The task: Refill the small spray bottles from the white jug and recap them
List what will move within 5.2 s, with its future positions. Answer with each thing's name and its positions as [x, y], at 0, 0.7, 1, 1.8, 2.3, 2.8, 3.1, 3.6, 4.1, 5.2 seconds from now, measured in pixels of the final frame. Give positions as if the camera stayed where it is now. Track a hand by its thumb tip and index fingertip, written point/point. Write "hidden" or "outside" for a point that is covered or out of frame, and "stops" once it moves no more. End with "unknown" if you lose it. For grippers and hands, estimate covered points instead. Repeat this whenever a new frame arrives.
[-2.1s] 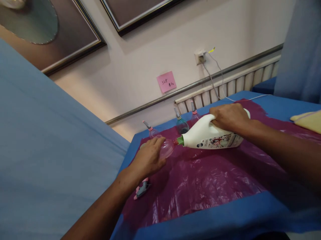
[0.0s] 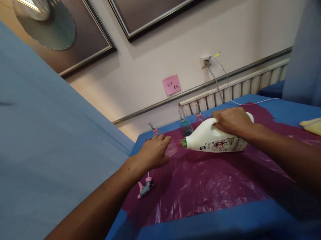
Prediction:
white jug with green spout: [216, 138] [216, 138] [217, 139] [217, 139] [216, 138] [217, 138] [217, 138] [217, 138] [218, 136] [227, 129]
clear pink spray bottle: [172, 148] [172, 147] [173, 148] [173, 147] [173, 147] [174, 146] [174, 145] [175, 144] [178, 141] [175, 128]
left hand: [164, 157]/[170, 143] [164, 157]/[170, 143] [165, 157]/[171, 143] [165, 156]/[171, 143] [165, 156]/[171, 142] [165, 154]/[171, 142] [164, 153]/[172, 140] [166, 149]/[173, 139] [170, 143]/[177, 136] [167, 136]/[176, 119]
right hand: [213, 122]/[216, 120] [214, 122]/[216, 120] [214, 122]/[217, 121] [216, 122]/[218, 121] [214, 123]/[217, 121] [214, 122]/[217, 120] [213, 123]/[217, 120] [213, 122]/[216, 120] [214, 121]/[217, 119] [227, 113]/[228, 113]

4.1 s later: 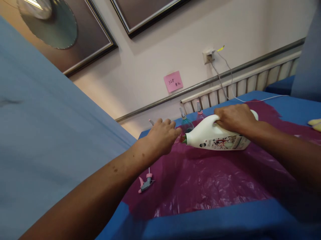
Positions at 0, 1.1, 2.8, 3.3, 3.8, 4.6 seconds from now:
white jug with green spout: [218, 135] [228, 127] [233, 127] stops
clear pink spray bottle: [178, 139] [175, 126] hidden [197, 149] [196, 149] [193, 148]
grey and pink spray head with tube: [146, 185] [146, 185] [146, 185] [142, 183] [173, 114] [177, 129]
left hand: [169, 141]/[177, 134] [167, 134]/[176, 117] unknown
right hand: [215, 120]/[219, 118] [228, 111]/[230, 112] [154, 180]/[155, 173] [152, 178]/[149, 179] [178, 124]/[177, 116] [180, 136]/[179, 134]

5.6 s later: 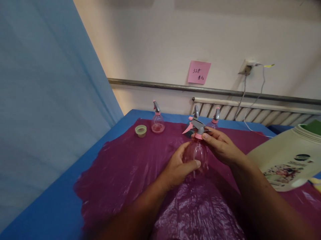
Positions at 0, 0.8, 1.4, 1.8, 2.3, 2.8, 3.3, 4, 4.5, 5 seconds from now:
clear pink spray bottle: [196, 156] [193, 154] [189, 151] [189, 151] [191, 153] [190, 151] [191, 151] [174, 127] [176, 124] [176, 124]
grey and pink spray head with tube: [197, 127] [202, 131] [196, 128] [198, 127] [199, 129] [197, 128] [199, 129] [178, 110] stops
left hand: [201, 164]/[196, 145] [197, 163]/[188, 142] [194, 159]/[185, 140] [194, 159]/[185, 140] [194, 161]/[188, 141] [193, 159]/[185, 139] [194, 161]/[184, 139] [192, 155]/[189, 163] [184, 150]/[182, 163] [151, 134]/[161, 146]
right hand: [202, 135]/[195, 133] [192, 140]/[195, 135] [195, 134]/[194, 136] [193, 136]/[195, 135] [188, 138]/[194, 135] [194, 136]/[192, 135] [194, 139]/[194, 135] [173, 114]/[176, 113] [177, 117]/[181, 109] [155, 116]/[158, 113]

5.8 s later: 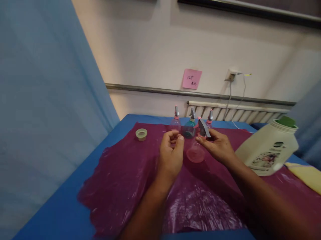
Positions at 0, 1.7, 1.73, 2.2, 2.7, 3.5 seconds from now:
clear pink spray bottle: [196, 151] [196, 156] stops
grey and pink spray head with tube: [204, 129] [204, 136] [204, 136] [202, 137] [203, 137] [203, 143]
left hand: [180, 136]/[178, 133] [205, 159]/[200, 150] [206, 160]/[201, 151] [209, 160]/[201, 150] [208, 161]/[202, 148] [211, 160]/[205, 148]
right hand: [196, 137]/[197, 135] [200, 144]/[206, 133] [200, 144]/[205, 133] [201, 145]/[201, 132] [202, 143]/[203, 142] [204, 146]/[200, 138]

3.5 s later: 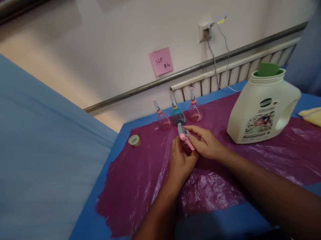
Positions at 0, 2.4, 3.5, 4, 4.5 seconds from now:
white jug with green spout: [262, 108] [262, 108] [255, 109] [262, 106] [243, 101]
clear pink spray bottle: [187, 148] [196, 143] [189, 141] [185, 138] [181, 137]
grey and pink spray head with tube: [184, 135] [141, 186] [139, 180] stops
left hand: [198, 147]/[190, 136] [203, 155]/[187, 134] [196, 147]/[179, 131] [192, 143]/[175, 129] [188, 143]/[170, 129]
right hand: [184, 137]/[180, 129] [138, 182]/[137, 184] [272, 106]/[274, 101] [277, 102]/[276, 104] [261, 91]/[259, 92]

